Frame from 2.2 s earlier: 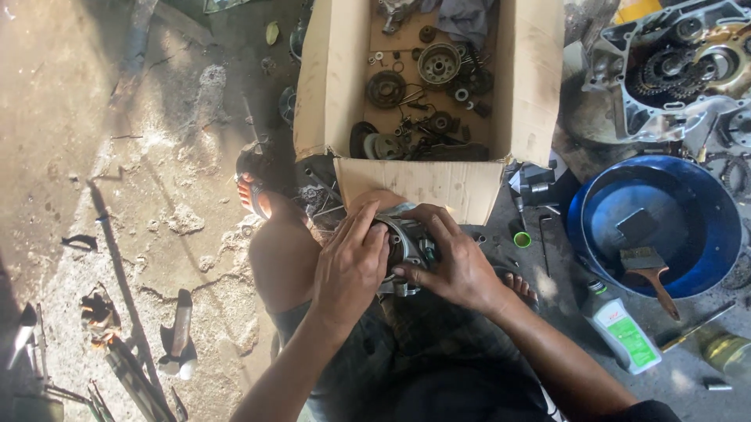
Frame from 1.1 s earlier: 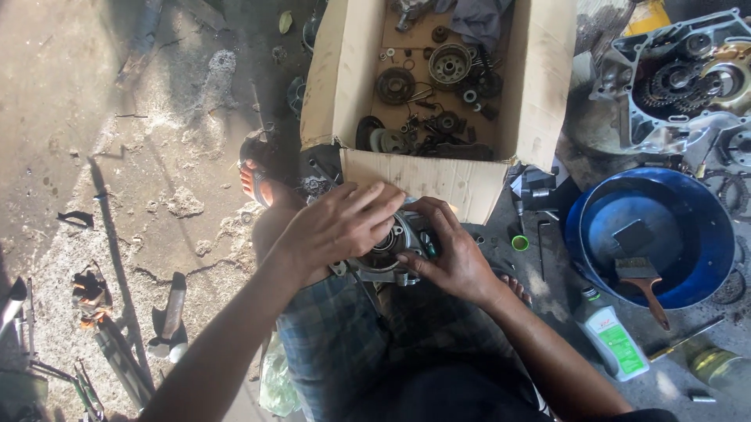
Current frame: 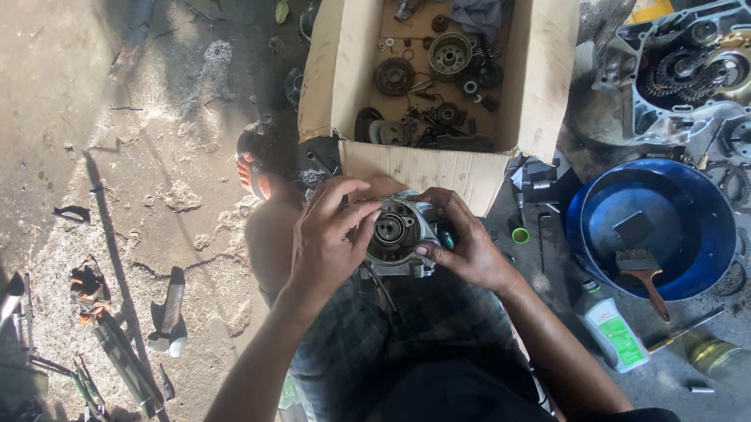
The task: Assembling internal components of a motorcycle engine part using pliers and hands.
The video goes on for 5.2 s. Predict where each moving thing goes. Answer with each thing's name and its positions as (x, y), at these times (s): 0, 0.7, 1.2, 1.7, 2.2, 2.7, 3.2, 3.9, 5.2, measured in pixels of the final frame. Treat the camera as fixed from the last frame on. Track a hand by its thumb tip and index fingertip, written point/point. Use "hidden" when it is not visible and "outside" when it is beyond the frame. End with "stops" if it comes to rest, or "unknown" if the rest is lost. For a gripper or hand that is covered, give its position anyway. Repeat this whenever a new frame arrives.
green-handled pliers: (447, 237) (454, 240) (449, 239) (449, 238) (444, 244) (441, 247) (439, 247) (452, 246) (450, 270)
left hand: (375, 208)/(379, 205) (383, 238)/(373, 227) (384, 239)/(377, 233) (345, 214)/(341, 179) (369, 218)/(366, 222) (370, 214)/(366, 226) (366, 216)/(364, 228) (364, 214)/(355, 230) (356, 256)/(363, 200)
right hand: (414, 254)/(420, 204) (421, 250)/(428, 204) (419, 253)/(427, 204) (420, 252)/(428, 203) (416, 255)/(426, 205) (414, 255)/(424, 208) (413, 256)/(422, 209) (425, 258)/(426, 209) (423, 270)/(447, 225)

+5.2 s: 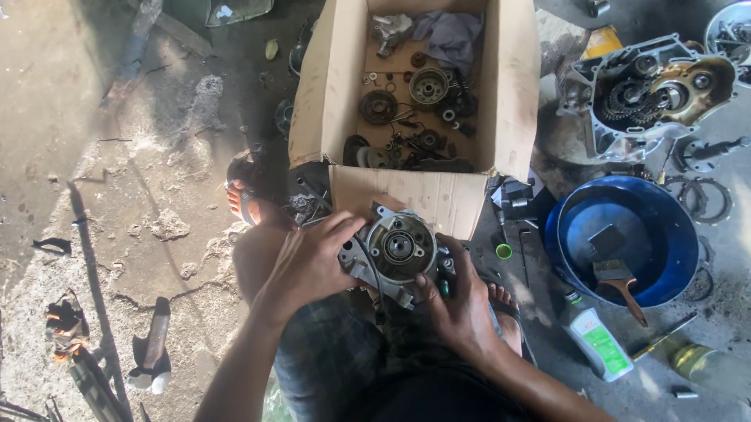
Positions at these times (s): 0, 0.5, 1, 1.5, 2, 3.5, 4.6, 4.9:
green-handled pliers: (446, 279) (462, 285) (498, 198) (439, 207) (437, 205) (451, 206) (438, 197) (436, 196)
left hand: (355, 270)/(361, 216) (366, 279)/(367, 214) (358, 276)/(373, 221) (388, 280)/(374, 230) (385, 285)/(373, 229) (379, 291)/(379, 230) stops
right hand: (421, 280)/(441, 237) (441, 278)/(439, 243) (554, 181)/(501, 158) (451, 214)/(409, 209) (454, 209)/(412, 200) (456, 203)/(431, 210) (466, 194)/(402, 148) (469, 201)/(395, 134)

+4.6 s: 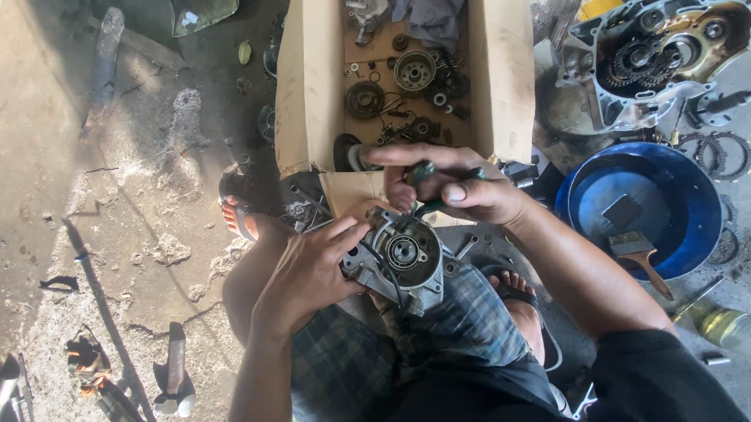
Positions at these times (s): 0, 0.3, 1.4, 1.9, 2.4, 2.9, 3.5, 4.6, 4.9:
green-handled pliers: (422, 202) (420, 202) (436, 199) (434, 199) (433, 202) (430, 205) (443, 220) (445, 211) (449, 215)
left hand: (381, 288)/(369, 231) (379, 292)/(373, 231) (386, 291)/(376, 229) (391, 286)/(381, 230) (393, 290)/(384, 227) (390, 299)/(375, 228) (380, 300)/(372, 234) (384, 292)/(375, 229) (389, 303)/(373, 236)
right hand: (451, 196)/(377, 151) (455, 204)/(368, 137) (457, 175)/(435, 101) (490, 164)/(467, 157) (479, 195)/(467, 178) (463, 200)/(459, 186) (463, 220)/(478, 203) (488, 202)/(488, 192) (484, 204)/(489, 192)

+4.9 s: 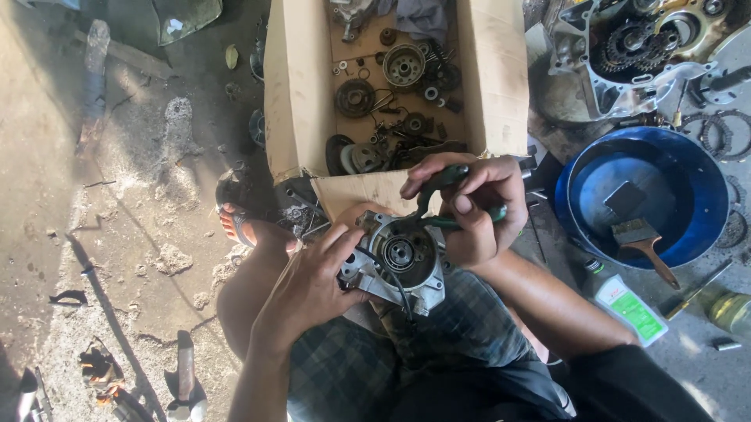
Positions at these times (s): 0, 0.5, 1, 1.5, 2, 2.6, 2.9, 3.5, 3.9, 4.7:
silver engine cylinder head: (394, 263) (397, 262) (399, 264) (407, 270) (408, 269) (389, 265) (389, 272) (404, 276) (400, 273) (398, 273)
green-handled pliers: (431, 213) (451, 240) (444, 250) (459, 249) (478, 231) (439, 252) (437, 266) (432, 264) (432, 267) (435, 270)
left hand: (384, 301)/(365, 235) (396, 300)/(366, 233) (390, 302)/(365, 241) (384, 301)/(376, 246) (381, 306)/(377, 249) (379, 313)/(347, 241) (294, 279)/(310, 272) (414, 253)/(429, 240) (388, 251)/(403, 249) (392, 250)/(396, 253)
right hand: (465, 200)/(471, 186) (485, 238)/(518, 221) (481, 253)/(502, 232) (486, 259)/(517, 210) (518, 222)/(527, 175) (421, 266)/(407, 227) (426, 276)/(411, 228) (414, 268)/(405, 236) stops

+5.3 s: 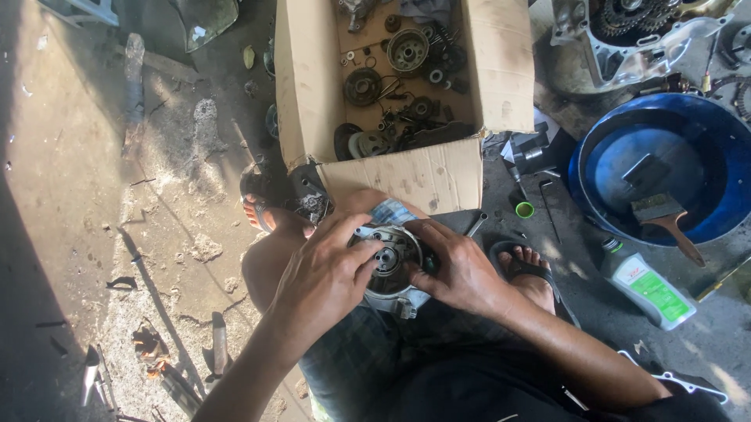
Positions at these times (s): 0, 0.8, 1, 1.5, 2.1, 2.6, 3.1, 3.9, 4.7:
left hand: (371, 261)/(380, 246) (369, 281)/(380, 255) (369, 284)/(367, 258) (361, 278)/(357, 274) (368, 285)/(362, 254) (363, 286)/(367, 254) (365, 288)/(374, 255) (364, 281)/(373, 254) (364, 290)/(372, 258)
right hand: (409, 269)/(402, 231) (412, 283)/(402, 237) (411, 284)/(401, 236) (407, 281)/(403, 235) (411, 279)/(402, 235) (411, 276)/(402, 236) (412, 280)/(403, 238) (418, 273)/(409, 242) (410, 269)/(413, 250)

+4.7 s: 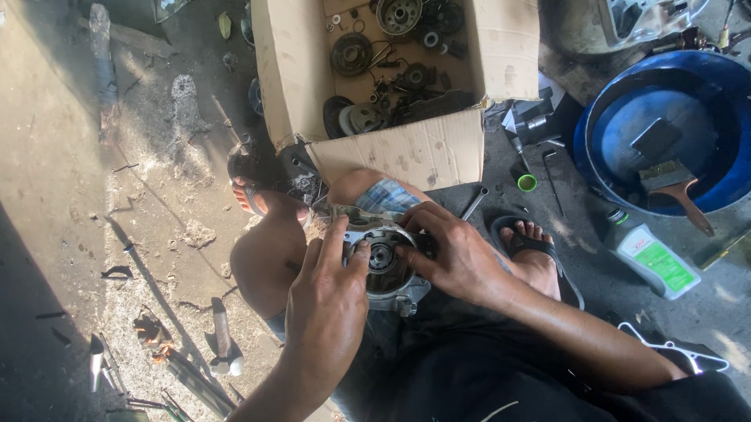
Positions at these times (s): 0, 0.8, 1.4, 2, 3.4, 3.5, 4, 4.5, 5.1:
green-handled pliers: (425, 244) (425, 235) (435, 232) (521, 217) (589, 252) stops
left hand: (356, 282)/(363, 247) (351, 267)/(364, 242) (368, 247)/(365, 184) (377, 248)/(376, 215) stops
right hand: (405, 254)/(407, 234) (406, 249)/(404, 230) (407, 246)/(420, 237) (498, 205)/(501, 193) (531, 205)/(530, 209) (531, 201)/(530, 206) (424, 263)/(419, 262) (405, 267)/(407, 261) (404, 256)/(415, 250)

